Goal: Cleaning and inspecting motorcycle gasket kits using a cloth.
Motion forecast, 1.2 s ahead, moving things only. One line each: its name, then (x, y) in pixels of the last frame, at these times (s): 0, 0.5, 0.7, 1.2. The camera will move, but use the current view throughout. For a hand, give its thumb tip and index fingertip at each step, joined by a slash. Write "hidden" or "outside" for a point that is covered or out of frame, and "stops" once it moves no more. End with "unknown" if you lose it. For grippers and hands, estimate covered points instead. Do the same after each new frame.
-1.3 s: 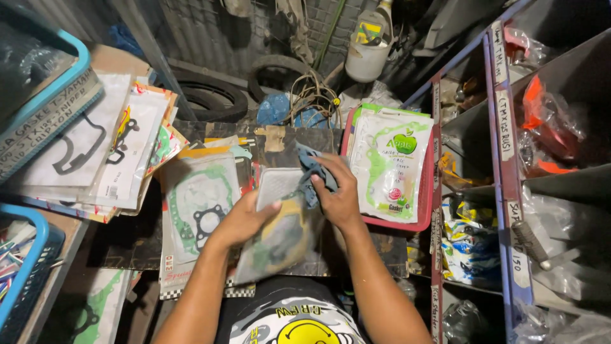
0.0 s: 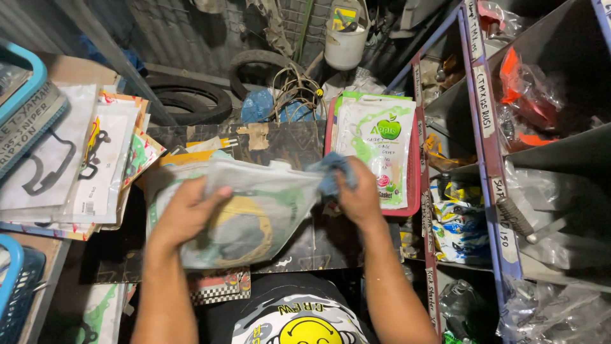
clear plastic gasket kit packet with yellow gasket: (250, 212) (263, 207) (277, 192) (282, 202)
blue cloth: (332, 172) (318, 178) (313, 184) (356, 174)
left hand: (225, 196)/(224, 204) (248, 186)/(237, 160) (265, 182)/(254, 143) (262, 181)/(255, 179)
right hand: (334, 170)/(332, 165) (310, 180)/(317, 187) (306, 185)/(320, 189) (379, 186)/(376, 169)

